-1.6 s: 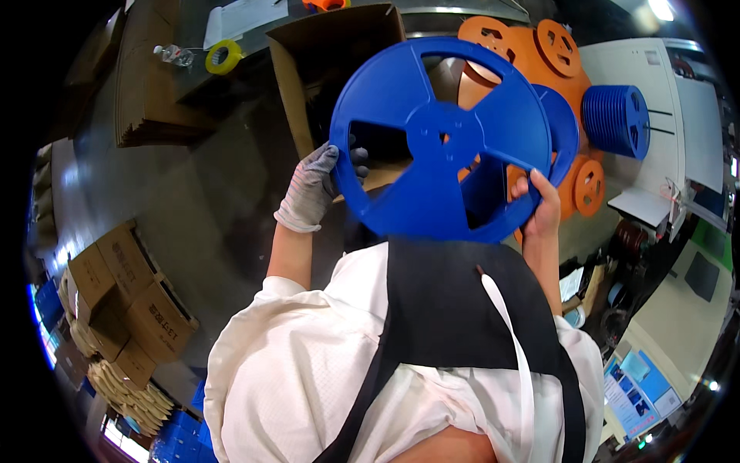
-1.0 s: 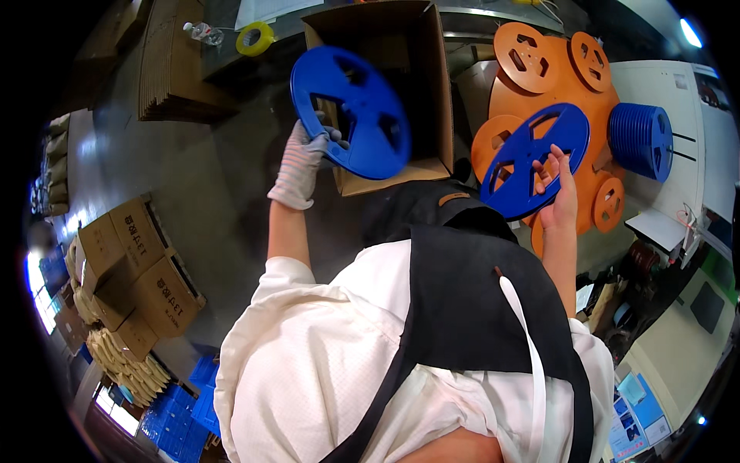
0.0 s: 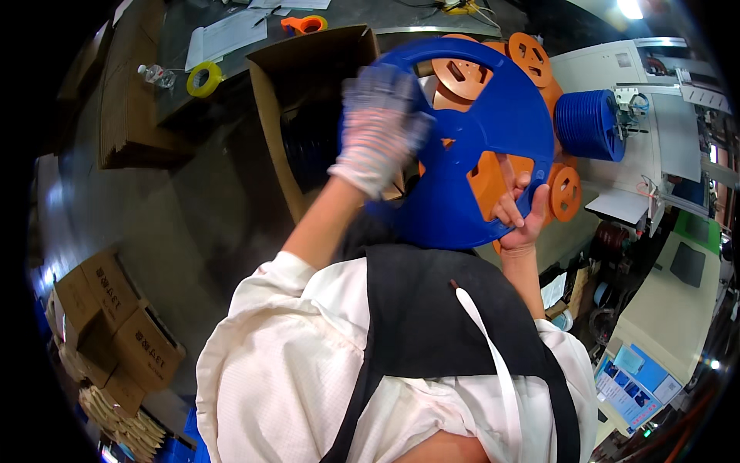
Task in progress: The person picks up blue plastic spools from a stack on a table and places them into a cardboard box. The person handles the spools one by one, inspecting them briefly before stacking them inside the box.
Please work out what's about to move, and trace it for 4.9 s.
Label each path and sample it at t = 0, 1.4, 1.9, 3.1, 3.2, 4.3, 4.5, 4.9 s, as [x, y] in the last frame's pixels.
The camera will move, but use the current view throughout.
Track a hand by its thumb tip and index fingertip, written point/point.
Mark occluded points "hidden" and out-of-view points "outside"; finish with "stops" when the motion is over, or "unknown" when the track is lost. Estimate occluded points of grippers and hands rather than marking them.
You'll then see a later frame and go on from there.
blue plastic spool: [449, 144] [425, 134] [427, 148] [381, 113] [373, 114] [299, 145] [308, 120] [357, 123]
left hand: [427, 118]/[406, 72] [405, 152]/[412, 120] [321, 89]/[334, 81] [314, 164]/[318, 150] [308, 166]/[311, 153] [311, 202]/[299, 181] [323, 172]/[312, 153] [361, 143]/[353, 132]
right hand: [550, 187]/[525, 178] [529, 152]/[521, 134] [529, 159]/[520, 142] [470, 117]/[451, 111] [462, 115]/[442, 110] [359, 144]/[375, 131] [353, 150]/[363, 138] [337, 184]/[331, 180]

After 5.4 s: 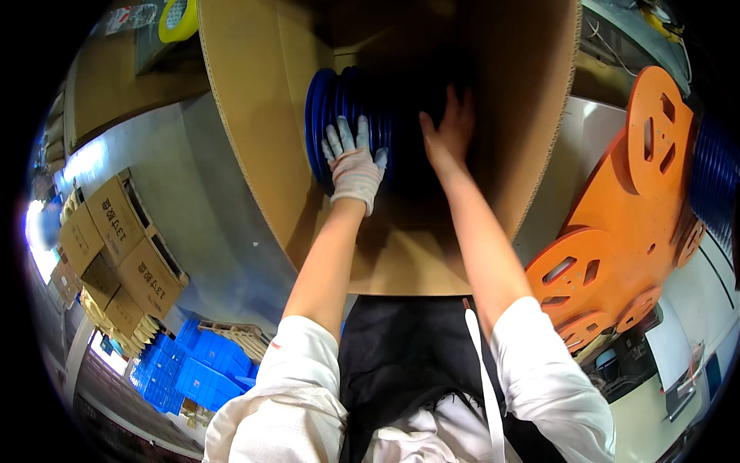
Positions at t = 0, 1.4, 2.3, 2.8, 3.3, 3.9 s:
stack of blue plastic spools: [723, 185] [710, 169] [674, 197] [575, 285] [564, 291] [559, 261]
left hand: [380, 151]/[359, 120] [368, 330]/[355, 317] [474, 327]/[469, 292] outside/[644, 441] outside/[605, 457] [505, 369]/[516, 286]

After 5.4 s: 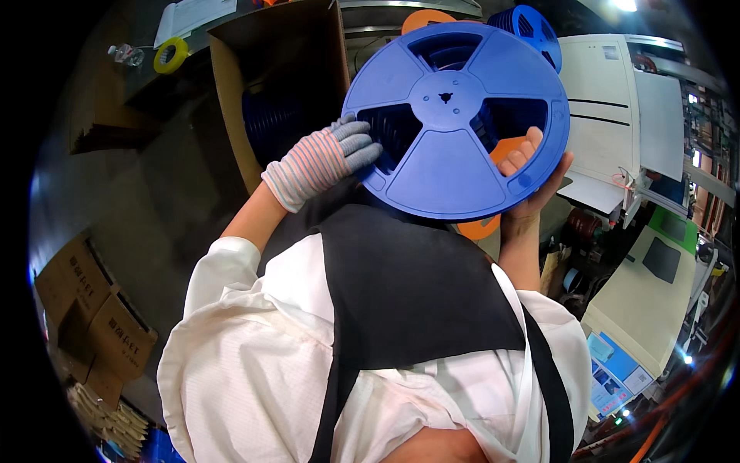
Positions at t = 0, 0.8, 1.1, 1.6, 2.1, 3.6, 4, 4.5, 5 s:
stack of blue plastic spools: [453, 122] [483, 151] [477, 150] [480, 151] [504, 114] [502, 149] [490, 153] [487, 159] [492, 150]
blue plastic spool: [449, 106] [350, 87] [318, 87] [302, 96] hidden hidden hidden hidden hidden
blue plastic spool: hidden [480, 145] [473, 144] [476, 144] [507, 113] [385, 88] [371, 93] [286, 93] hidden
blue plastic spool: hidden hidden hidden hidden hidden [496, 143] [486, 147] [483, 152] [486, 143]
left hand: [357, 165]/[378, 147] [294, 181]/[293, 159] [285, 164]/[284, 143] [305, 133]/[297, 120] [338, 81]/[329, 45] [311, 158]/[319, 142] [298, 160]/[307, 145] [284, 123]/[285, 116] [328, 123]/[306, 105]
right hand: [576, 154]/[545, 158] [543, 152]/[524, 144] [540, 155]/[521, 147] [533, 163]/[516, 155] [598, 217]/[576, 210] [546, 139]/[523, 126] [540, 154]/[523, 143] [533, 168]/[519, 156] [553, 176]/[533, 170]

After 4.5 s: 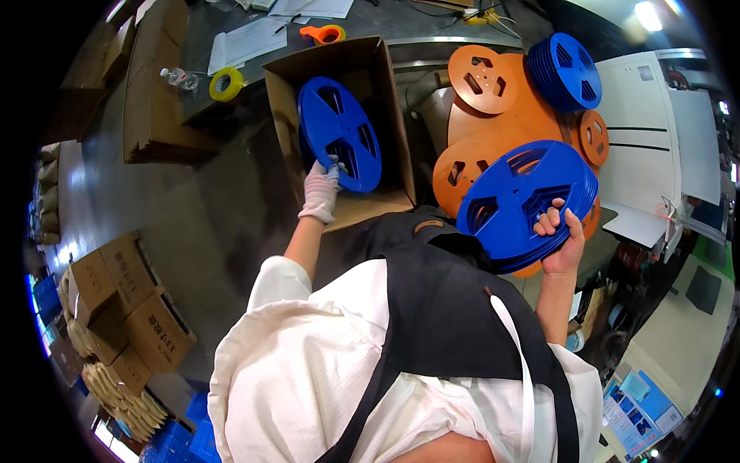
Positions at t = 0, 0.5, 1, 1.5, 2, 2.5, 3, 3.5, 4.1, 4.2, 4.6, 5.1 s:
stack of blue plastic spools: [527, 205] [532, 197] [506, 165] [511, 175] [544, 195] [542, 191] [483, 177] stops
blue plastic spool: [524, 198] [526, 190] [509, 163] [511, 169] [448, 143] [422, 143] [368, 172] [366, 179] [352, 202] [355, 199] [357, 184] [343, 157]
left hand: [340, 163]/[340, 156] [381, 163]/[360, 145] [509, 189]/[517, 136] [423, 224]/[441, 181] [387, 217]/[396, 196] [357, 213]/[364, 195] [325, 232]/[325, 221] [317, 234]/[322, 225] [361, 113]/[356, 114] [342, 113]/[341, 121] [286, 190]/[298, 190] [299, 149]/[305, 150]
right hand: [570, 213]/[557, 201] [587, 222]/[569, 217] [607, 256]/[582, 254] [613, 238]/[588, 235] [592, 186]/[563, 168] [504, 189]/[506, 188] [436, 198]/[448, 189] [449, 159]/[428, 156] [430, 189]/[408, 187] [433, 184]/[412, 183] [427, 159]/[420, 155] [358, 224]/[346, 187]

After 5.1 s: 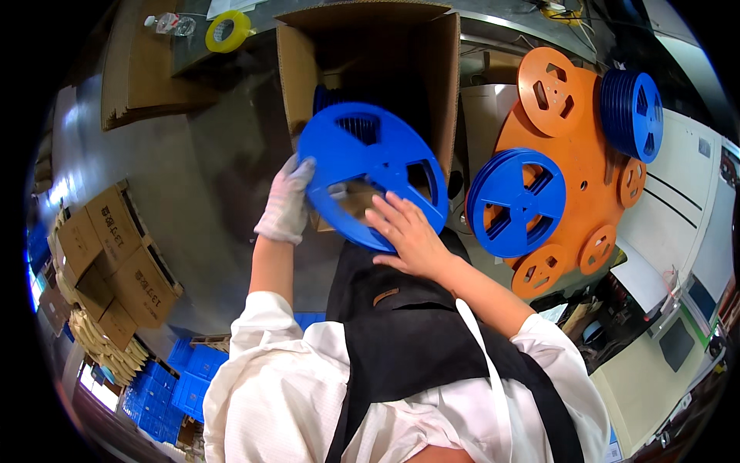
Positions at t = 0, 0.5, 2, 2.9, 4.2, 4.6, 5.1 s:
stack of blue plastic spools: [517, 203] [517, 203] [517, 203] [517, 203] [516, 205] [564, 224] [516, 202]
blue plastic spool: [373, 174] [450, 118] [389, 101] hidden hidden hidden hidden
blue plastic spool: hidden hidden hidden hidden hidden [545, 239] [509, 241]
left hand: [315, 157]/[322, 152] [418, 141]/[426, 128] [395, 143]/[391, 129] [373, 135]/[360, 120] [361, 228]/[348, 209] [359, 197]/[348, 175] [554, 305]/[590, 261]
right hand: [380, 260]/[372, 215] [469, 174]/[457, 157] [389, 117]/[400, 96] [395, 143]/[406, 121] [476, 225]/[492, 211] [606, 293]/[598, 278] [597, 308]/[592, 280]

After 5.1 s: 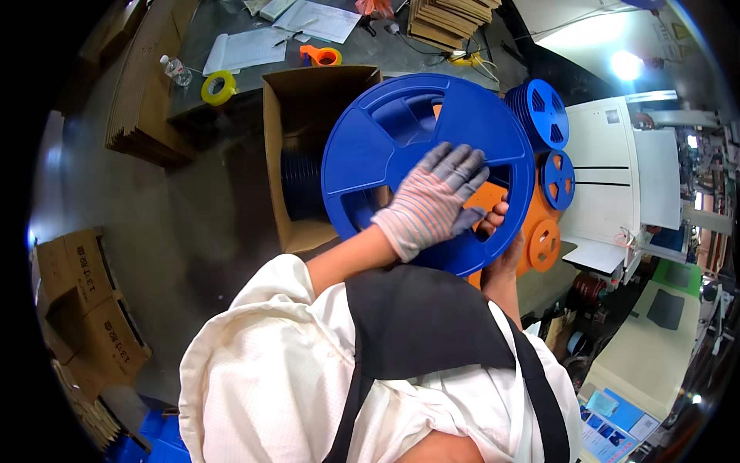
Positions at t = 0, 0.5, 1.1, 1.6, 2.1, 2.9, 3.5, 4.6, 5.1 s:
stack of blue plastic spools: [432, 171] [442, 190] [486, 193] [495, 214] [497, 213] [512, 175] [495, 183] [488, 205] [497, 210]
blue plastic spool: [424, 174] [436, 185] [454, 166] [389, 157] [341, 149] [433, 175] [409, 188] [332, 151] [358, 135]
left hand: [471, 202]/[477, 157] [379, 177]/[374, 147] [367, 211]/[377, 195] [330, 219]/[335, 207] [315, 195]/[317, 183] [351, 158]/[334, 131] [372, 94]/[372, 115] [326, 164]/[318, 145] [354, 148]/[346, 129]
right hand: [520, 213]/[505, 195] [531, 215]/[509, 198] [549, 177]/[524, 165] [537, 214]/[523, 207] [529, 224]/[514, 218] [516, 207]/[506, 185] [498, 211]/[491, 191] [508, 216]/[493, 213] [511, 236]/[498, 234]

